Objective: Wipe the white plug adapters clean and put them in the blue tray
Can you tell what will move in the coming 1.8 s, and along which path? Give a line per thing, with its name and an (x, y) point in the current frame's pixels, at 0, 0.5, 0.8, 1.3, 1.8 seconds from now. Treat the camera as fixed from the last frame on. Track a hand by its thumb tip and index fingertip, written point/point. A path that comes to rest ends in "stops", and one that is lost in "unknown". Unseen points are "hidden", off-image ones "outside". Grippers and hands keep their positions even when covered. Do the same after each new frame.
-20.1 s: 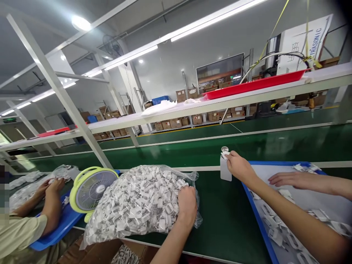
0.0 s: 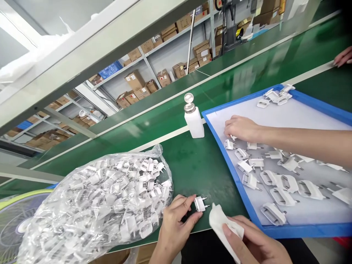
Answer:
white wiping cloth: hidden (208, 206) (205, 199) (211, 207) (205, 200)

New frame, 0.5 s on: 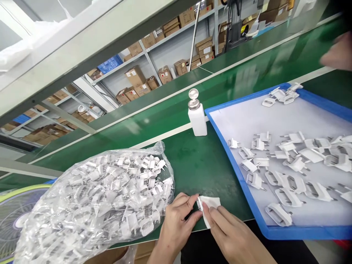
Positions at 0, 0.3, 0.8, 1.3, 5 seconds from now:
white wiping cloth: (211, 206) (208, 198) (214, 207) (208, 200) hidden
right hand: (219, 225)/(200, 206) (212, 223)/(200, 210) (220, 225)/(201, 209) (217, 224)/(203, 213) unknown

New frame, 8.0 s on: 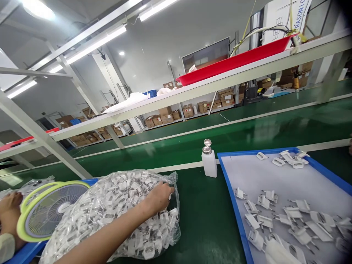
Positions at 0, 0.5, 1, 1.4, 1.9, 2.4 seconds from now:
white wiping cloth: hidden hidden (284, 232) (224, 152) (206, 148) (207, 147)
handful of white plug adapters: (170, 192) (188, 193) (207, 203) (203, 201) (199, 202) (199, 202)
left hand: (172, 199)/(171, 195) (187, 201)/(188, 197) (197, 205)/(203, 191) (193, 227)/(206, 194) (219, 247)/(227, 232) (212, 254)/(217, 232)

